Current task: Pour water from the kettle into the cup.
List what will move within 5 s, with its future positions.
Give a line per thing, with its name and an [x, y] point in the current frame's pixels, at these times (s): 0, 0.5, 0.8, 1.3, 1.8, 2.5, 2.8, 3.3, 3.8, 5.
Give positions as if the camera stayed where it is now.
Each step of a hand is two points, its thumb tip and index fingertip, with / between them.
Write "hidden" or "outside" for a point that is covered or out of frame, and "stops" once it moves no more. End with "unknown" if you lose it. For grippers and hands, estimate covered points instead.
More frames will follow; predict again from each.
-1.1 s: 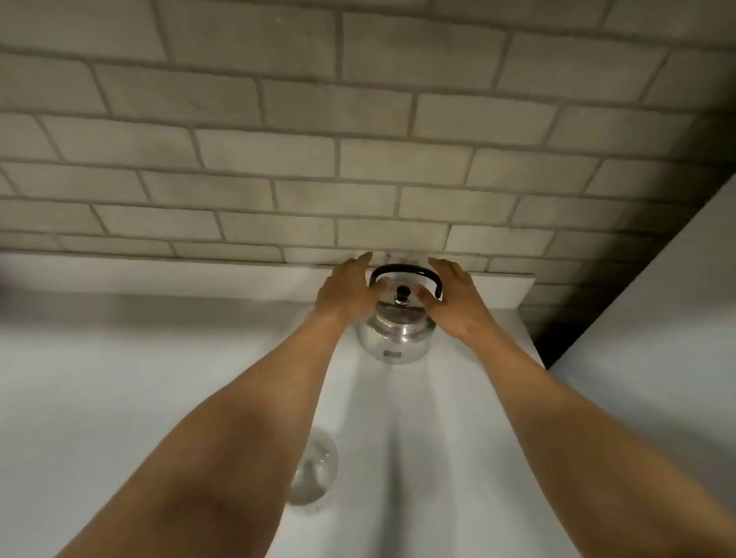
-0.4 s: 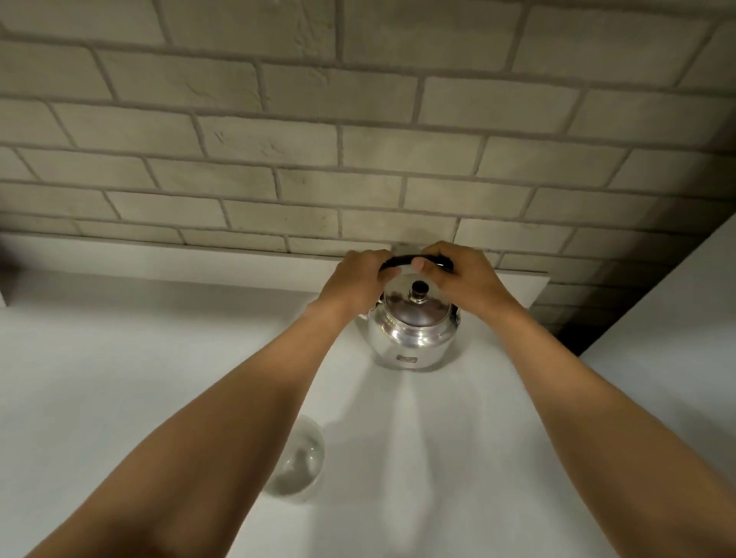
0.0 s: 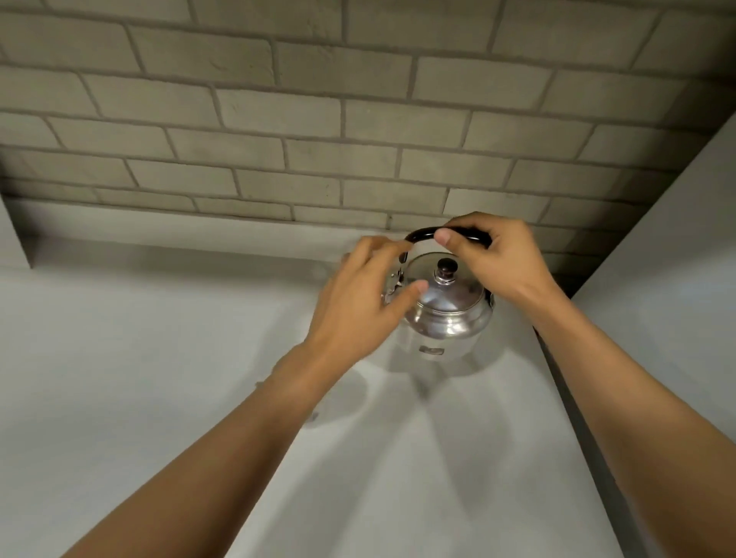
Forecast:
silver kettle with black handle: [443, 305] [446, 372] [438, 386] [424, 385] [421, 379] [435, 373] [437, 369] [439, 360] [443, 353] [443, 355]
left hand: [422, 280]/[409, 245] [439, 394]/[420, 336] [431, 404]/[409, 346] [412, 400]/[385, 346] [403, 394]/[375, 345] [409, 392]/[377, 343] [409, 386]/[376, 340] [411, 378]/[376, 334] stops
right hand: [438, 231]/[436, 231] [433, 294]/[435, 299] [414, 309]/[418, 310] [364, 310]/[373, 306] [321, 322]/[340, 310] [314, 323]/[334, 310] [308, 322]/[329, 306] [303, 314]/[326, 298] [299, 311]/[324, 298] [288, 319]/[318, 302]

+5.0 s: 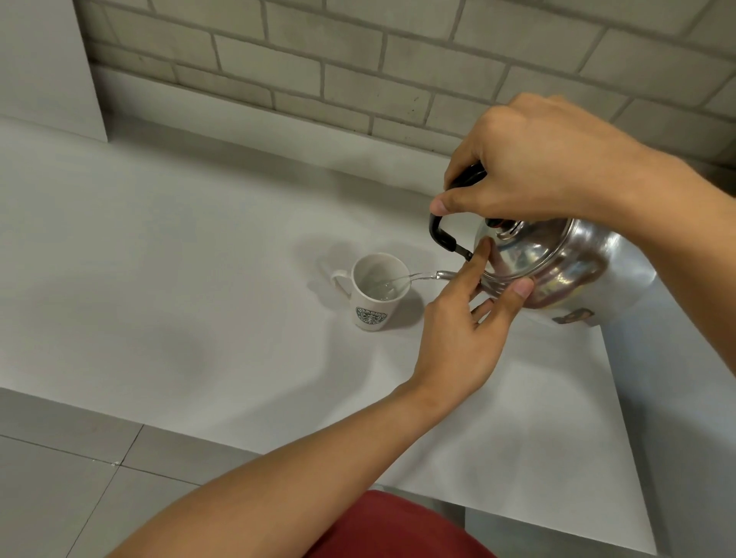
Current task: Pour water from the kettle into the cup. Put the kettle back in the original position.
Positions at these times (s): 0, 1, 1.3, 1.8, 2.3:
silver kettle with black handle: [561, 261] [524, 300] [541, 301] [525, 243] [485, 211]
left hand: [516, 279]/[478, 238] [492, 301]/[471, 261] [511, 248]/[514, 229] [496, 189]/[495, 190] [469, 165]/[465, 168]
right hand: [423, 197]/[444, 191] [540, 218]/[544, 214] [568, 230]/[569, 225] [594, 219]/[583, 198] [537, 189]/[523, 188]

